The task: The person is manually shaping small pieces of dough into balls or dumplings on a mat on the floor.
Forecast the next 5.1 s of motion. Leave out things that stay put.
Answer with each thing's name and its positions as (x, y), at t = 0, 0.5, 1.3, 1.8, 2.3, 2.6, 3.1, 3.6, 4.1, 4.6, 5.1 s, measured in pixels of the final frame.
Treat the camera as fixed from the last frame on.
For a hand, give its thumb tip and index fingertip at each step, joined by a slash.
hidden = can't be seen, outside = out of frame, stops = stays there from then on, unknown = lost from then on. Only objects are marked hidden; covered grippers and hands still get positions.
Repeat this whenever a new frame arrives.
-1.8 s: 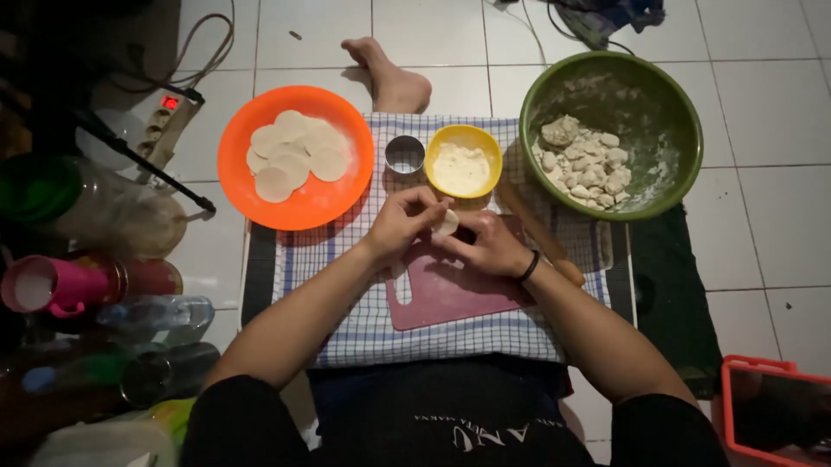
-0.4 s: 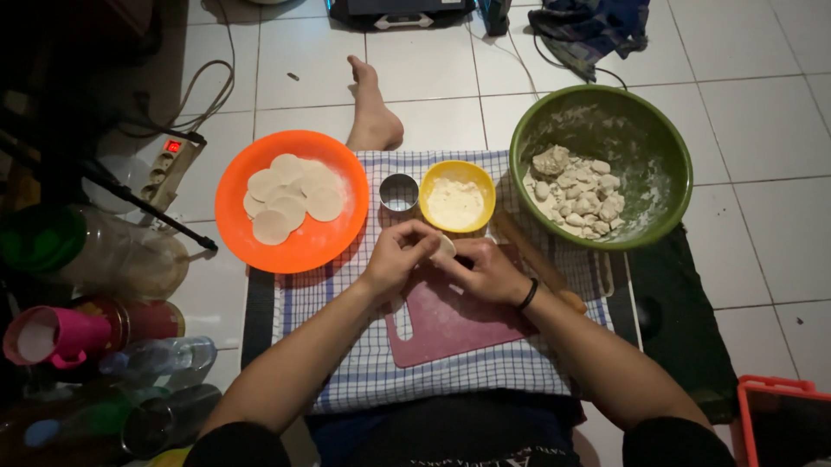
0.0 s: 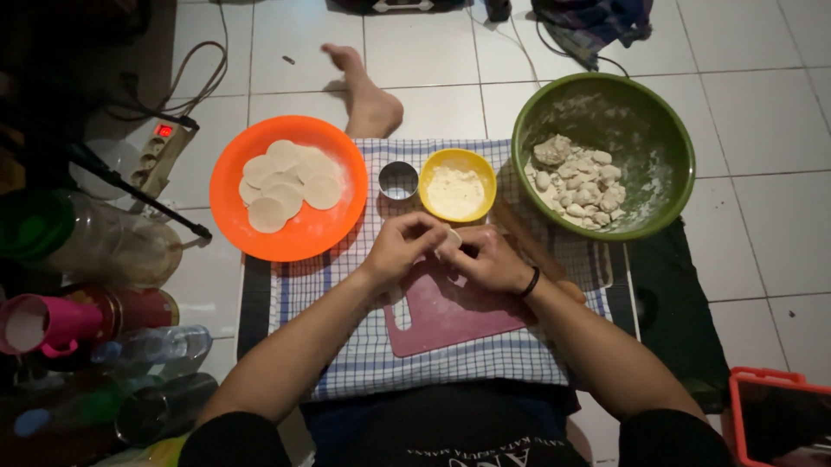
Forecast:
left hand: (455, 232)/(455, 233) (450, 235)/(450, 229) (449, 230)/(450, 227) (450, 233)/(449, 225) (434, 228)/(434, 223) (454, 241)/(452, 240) (435, 225)/(437, 231) (443, 237)/(440, 241) (443, 239)/(438, 248) (449, 236)/(450, 237) (444, 238)/(442, 244)

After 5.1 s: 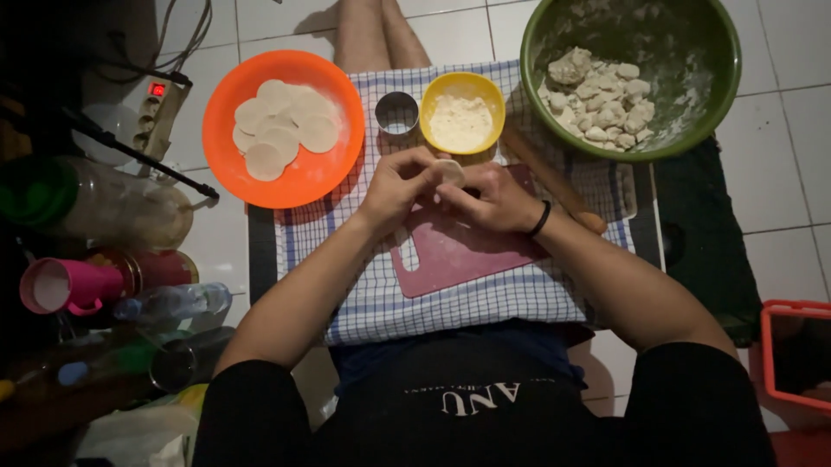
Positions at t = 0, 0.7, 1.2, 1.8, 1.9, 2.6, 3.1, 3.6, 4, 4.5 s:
left hand: (448, 167)/(447, 174) (446, 175)/(445, 176) (455, 182)/(452, 174) (451, 172)/(451, 167) (451, 170)/(451, 166) (440, 161)/(445, 163) (449, 175)/(448, 165) (451, 175)/(451, 155) (450, 183)/(449, 163) (445, 169)/(447, 157)

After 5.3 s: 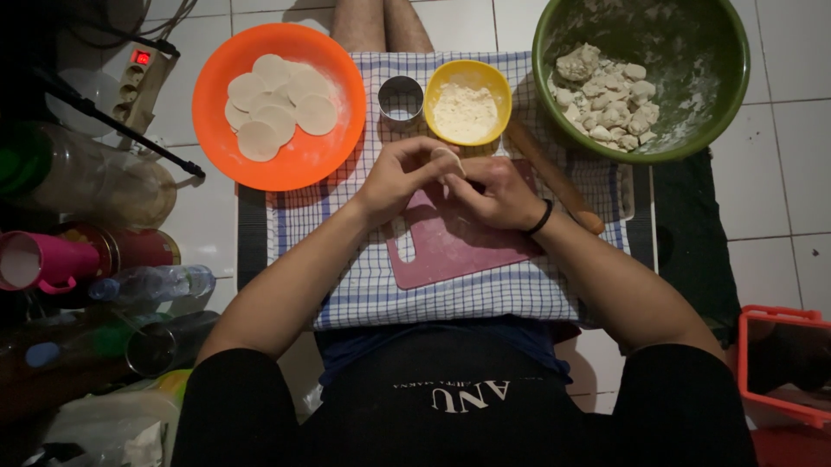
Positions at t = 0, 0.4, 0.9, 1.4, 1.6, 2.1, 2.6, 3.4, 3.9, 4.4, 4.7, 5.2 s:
small flat dough disc: (449, 160) (444, 173) (438, 163) (450, 169) (446, 164) (443, 171) (445, 170) (443, 177) (446, 165) (447, 164) (448, 172) (454, 162)
left hand: (455, 158)/(457, 152) (450, 170)/(448, 163) (454, 166)/(454, 160) (453, 166)/(449, 167) (455, 170)/(456, 159) (448, 174)/(446, 172) (456, 174)/(454, 168) (441, 167)/(434, 178) (452, 171)/(453, 153) (449, 158)/(448, 157) (453, 161)/(457, 160) (441, 148)/(449, 150)
right hand: (446, 178)/(461, 197) (438, 193)/(457, 196) (443, 185)/(457, 197) (446, 185)/(461, 198) (443, 187)/(460, 203) (444, 188)/(451, 201) (437, 195)/(453, 203) (436, 198)/(455, 201) (445, 185)/(451, 200) (448, 174)/(461, 198) stops

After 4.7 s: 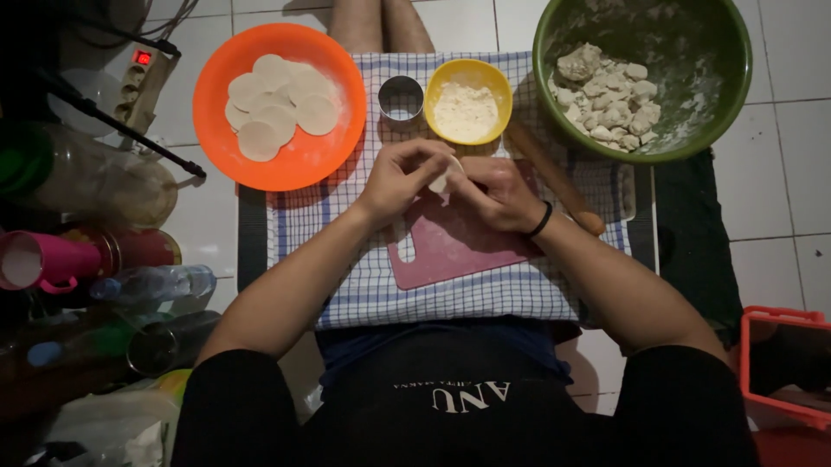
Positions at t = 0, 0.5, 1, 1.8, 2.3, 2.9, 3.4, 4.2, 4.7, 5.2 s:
left hand: (453, 161)/(457, 160) (441, 148)/(450, 151) (450, 163)/(444, 173) (448, 164)/(448, 154) (446, 162)/(447, 158) (452, 164)/(456, 155) (454, 159)/(457, 158) (444, 170)/(449, 156) (453, 179)/(456, 145) (454, 184)/(447, 174)
right hand: (447, 175)/(463, 199) (448, 175)/(463, 198) (434, 196)/(459, 202) (444, 184)/(458, 193) (442, 184)/(460, 197) (449, 180)/(467, 199) (451, 174)/(472, 198) (436, 197)/(460, 204) stops

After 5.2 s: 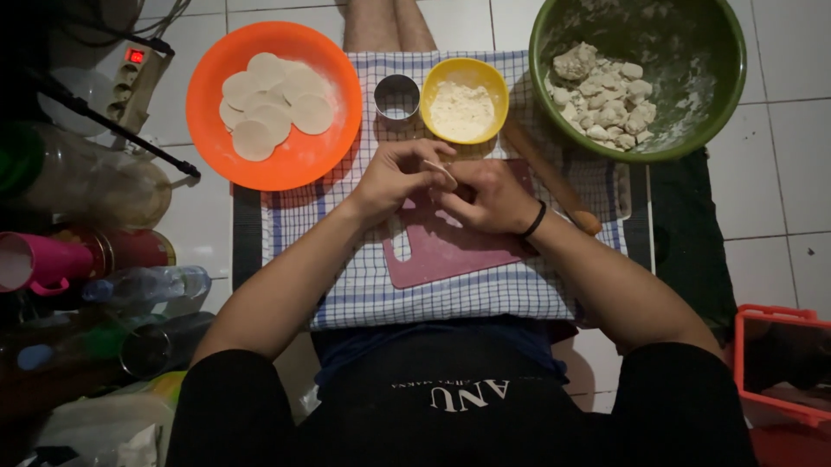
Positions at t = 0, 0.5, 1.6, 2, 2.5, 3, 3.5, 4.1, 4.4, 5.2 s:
left hand: (450, 183)/(442, 174) (449, 166)/(447, 156) (446, 169)/(443, 162) (449, 177)/(445, 159) (441, 165)/(439, 150) (447, 171)/(439, 172) (445, 163)/(446, 158) (439, 162)/(441, 160) (447, 170)/(446, 167) (448, 186)/(448, 172)

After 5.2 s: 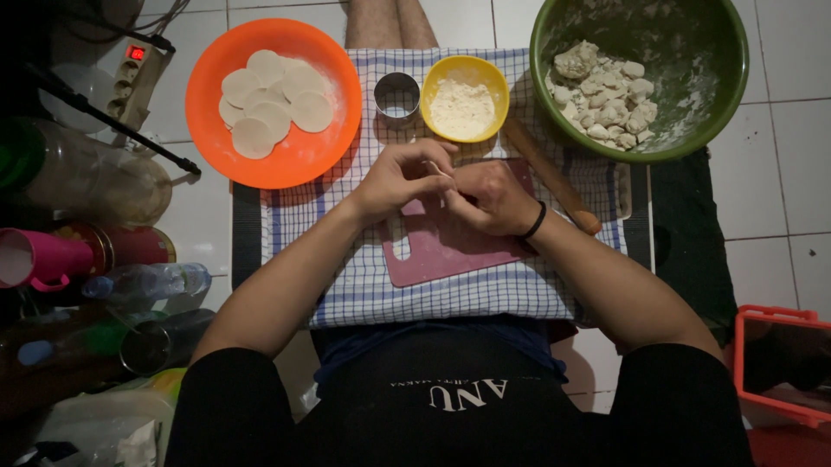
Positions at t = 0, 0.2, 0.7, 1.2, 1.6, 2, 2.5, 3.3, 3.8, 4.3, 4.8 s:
left hand: (450, 183)/(449, 169) (450, 186)/(446, 182) (447, 178)/(449, 154) (446, 174)/(442, 177) (448, 160)/(451, 154) (449, 171)/(449, 174) (451, 175)/(449, 171) (450, 175)/(450, 151) (450, 170)/(445, 165) (450, 176)/(449, 155) (452, 180)/(448, 166)
right hand: (442, 190)/(465, 207) (435, 198)/(463, 207) (442, 182)/(465, 200) (435, 190)/(457, 198) (447, 175)/(466, 200) (433, 191)/(457, 201) (439, 183)/(460, 200) (438, 192)/(457, 204) (436, 183)/(447, 187) (441, 189)/(456, 201) (438, 190)/(451, 196)

